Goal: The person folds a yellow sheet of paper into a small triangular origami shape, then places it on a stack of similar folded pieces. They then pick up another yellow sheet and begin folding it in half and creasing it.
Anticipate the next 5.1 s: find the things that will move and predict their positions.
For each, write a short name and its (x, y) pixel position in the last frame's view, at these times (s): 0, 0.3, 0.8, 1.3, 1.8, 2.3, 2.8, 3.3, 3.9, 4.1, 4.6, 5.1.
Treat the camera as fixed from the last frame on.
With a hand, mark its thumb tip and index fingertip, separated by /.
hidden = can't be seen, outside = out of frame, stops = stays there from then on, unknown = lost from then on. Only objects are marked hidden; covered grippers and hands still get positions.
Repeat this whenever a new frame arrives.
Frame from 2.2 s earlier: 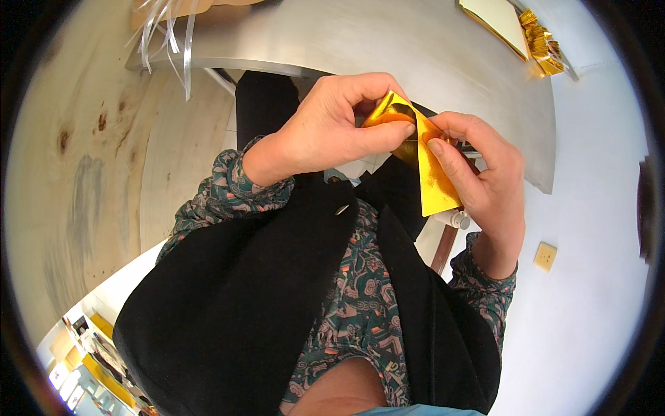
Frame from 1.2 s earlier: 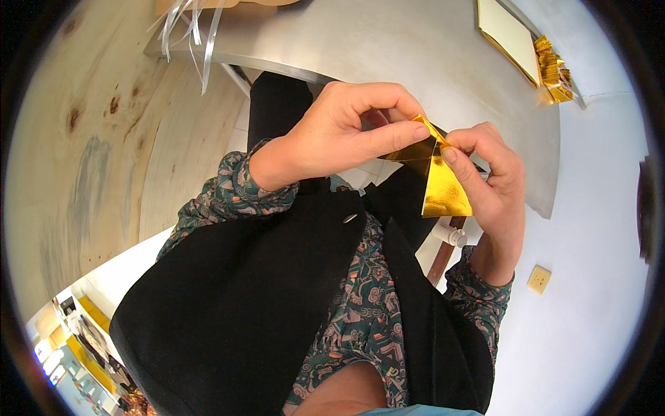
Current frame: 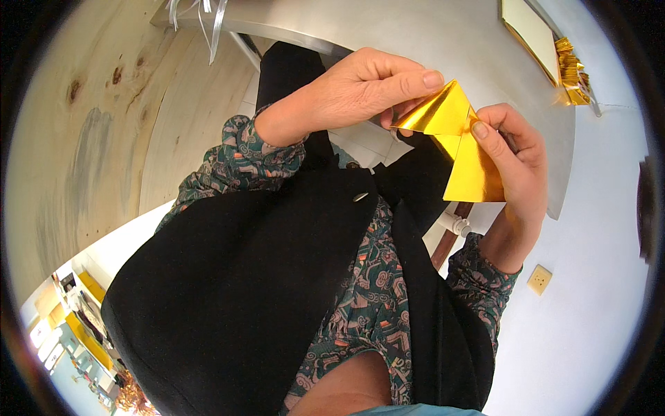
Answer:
gold foil origami paper: (459, 140) (459, 142) (461, 142) (460, 140) (459, 143) (457, 147) (448, 139) (446, 131) (476, 79) (484, 27) (490, 13) (488, 20)
left hand: (435, 84)/(421, 114) (446, 104)/(418, 130) (447, 113)/(427, 135) (442, 114)/(422, 133) (444, 118)/(419, 116) (442, 126)/(426, 119) (443, 125)/(435, 120) (442, 115)/(434, 114) (445, 68)/(448, 18) (489, 74)/(493, 65) (477, 7)/(474, 17) (483, 13)/(476, 19)
right hand: (473, 127)/(472, 129) (472, 124)/(466, 126) (473, 123)/(468, 126) (470, 125)/(466, 127) (468, 133)/(466, 132) (462, 132)/(461, 135) (460, 135)/(457, 133) (463, 129)/(461, 127) (496, 102)/(501, 99) (488, 78)/(496, 65) (537, 39)/(538, 28) (486, 19)/(481, 18)

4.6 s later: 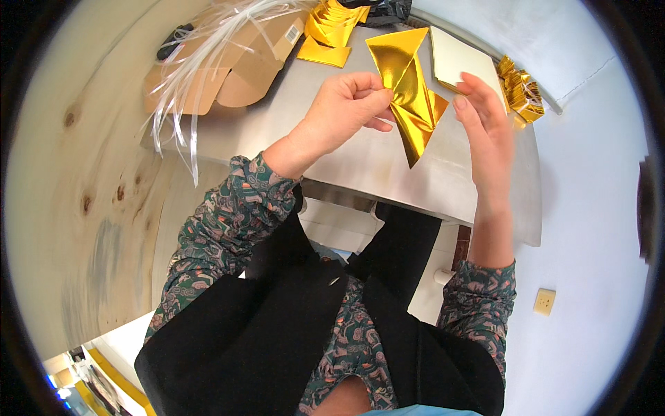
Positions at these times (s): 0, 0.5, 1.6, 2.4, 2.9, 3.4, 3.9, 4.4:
gold foil origami paper: (407, 92) (415, 90) (406, 75) (397, 78) (400, 93) (418, 82) (417, 82) (417, 75)
left hand: (393, 92)/(394, 101) (407, 86)/(404, 95) (397, 80)/(395, 88) (383, 71)/(379, 80) (389, 84)/(386, 94) (394, 98)/(402, 86) (394, 104)/(405, 91) (392, 99)/(401, 93)
right hand: (455, 97)/(457, 80) (412, 91)/(409, 90) (404, 96)/(397, 95) (436, 96)/(436, 68) (422, 116)/(413, 97) (428, 109)/(426, 89) stops

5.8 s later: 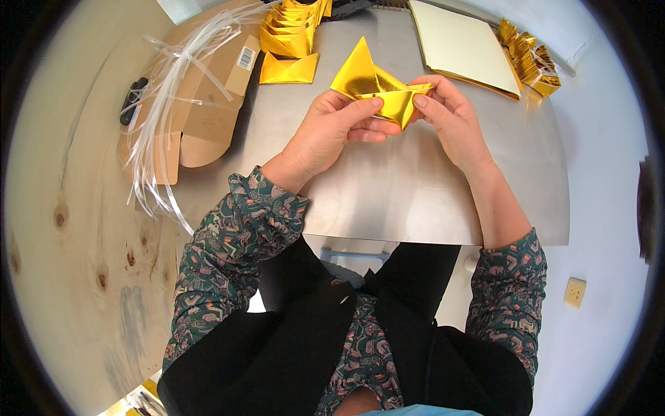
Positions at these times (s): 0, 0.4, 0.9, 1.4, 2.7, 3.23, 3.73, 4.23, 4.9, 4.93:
left hand: (377, 100)/(387, 91) (378, 103)/(389, 96) (380, 106)/(392, 99) (381, 99)/(392, 101) (372, 86)/(382, 97) (372, 86)/(383, 97) (371, 85)/(380, 96) (373, 84)/(381, 91) (377, 88)/(387, 92) (377, 89)/(387, 92)
right hand: (416, 95)/(406, 88) (419, 94)/(410, 90) (418, 98)/(411, 94) (417, 93)/(413, 94) (405, 95)/(407, 119) (403, 101)/(410, 120) (404, 102)/(410, 121) (405, 95)/(406, 116) (410, 105)/(411, 122) (409, 104)/(410, 121)

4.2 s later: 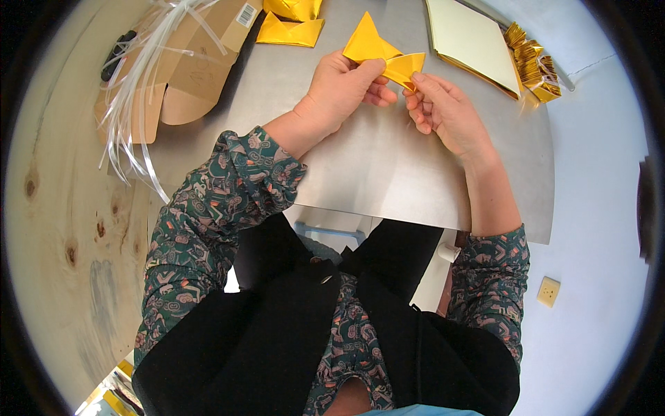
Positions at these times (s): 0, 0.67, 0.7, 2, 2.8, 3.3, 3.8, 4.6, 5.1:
gold foil origami paper: (387, 57) (392, 58) (391, 58) (395, 68) (398, 63) (402, 64) (395, 73) (408, 97) (416, 81)
left hand: (382, 58)/(387, 67) (386, 63)/(394, 68) (386, 63)/(394, 69) (393, 73)/(399, 79) (385, 47)/(392, 68) (392, 54)/(398, 73) (391, 54)/(395, 78) (393, 118)/(397, 106) (402, 87)/(404, 79)
right hand: (413, 74)/(411, 95) (417, 85)/(415, 102) (416, 84)/(414, 101) (428, 70)/(434, 72) (419, 83)/(427, 88) (418, 87)/(426, 90) (406, 95)/(409, 92) (433, 78)/(426, 69) (438, 77)/(442, 68)

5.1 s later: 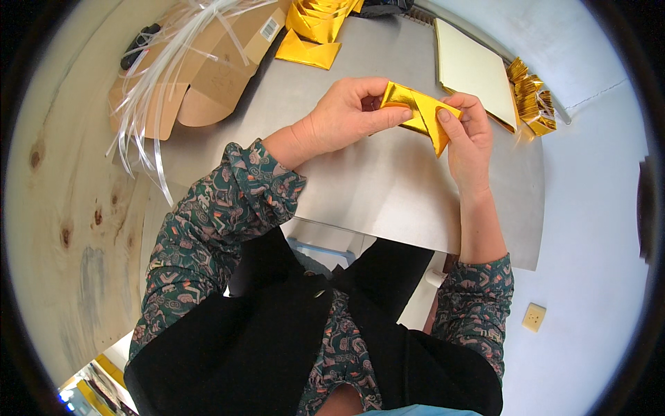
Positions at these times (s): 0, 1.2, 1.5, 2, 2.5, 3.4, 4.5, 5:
gold foil origami paper: (420, 112) (409, 130) (409, 133) (405, 141) (405, 143) (405, 143) (407, 117) (409, 120)
left hand: (407, 117)/(408, 109) (397, 126)/(400, 123) (398, 130)/(401, 126) (406, 126)/(398, 129) (409, 119)/(392, 132) (404, 110)/(397, 119) (400, 103)/(392, 109) (402, 103)/(398, 110)
right hand: (441, 110)/(445, 101) (412, 122)/(411, 117) (412, 124)/(410, 121) (410, 131)/(409, 127) (410, 130)/(409, 130) (416, 125)/(414, 126) (443, 103)/(434, 112) (442, 102)/(433, 111)

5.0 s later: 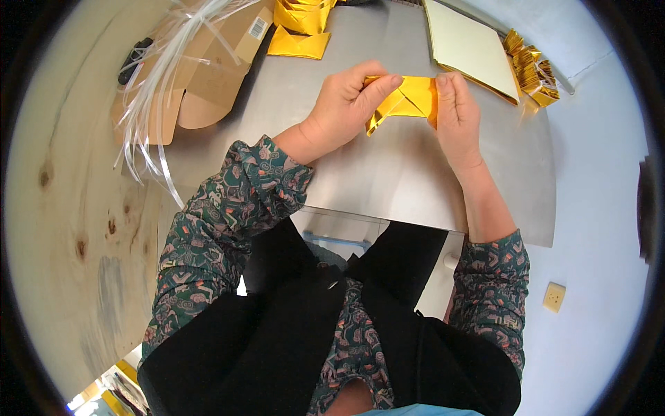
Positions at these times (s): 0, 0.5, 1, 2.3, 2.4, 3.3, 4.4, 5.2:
gold foil origami paper: (405, 99) (402, 74) (406, 76) (391, 84) (408, 73) (331, 45) (333, 47) (326, 45)
folded gold paper ingot: (298, 44) (298, 44) (298, 44) (298, 44) (298, 44) (297, 39) (319, 38) (318, 42)
left hand: (394, 82)/(392, 90) (380, 59)/(374, 67) (386, 62)/(379, 70) (371, 55)/(379, 81) (359, 48)/(369, 80) (286, 51)/(280, 43) (305, 33)/(302, 45) (298, 25)/(294, 48)
right hand: (436, 78)/(430, 88) (392, 91)/(382, 88) (400, 86)/(391, 86) (423, 90)/(415, 72) (423, 88)/(419, 75) (345, 49)/(351, 51) (352, 34)/(355, 44) (350, 33)/(356, 47)

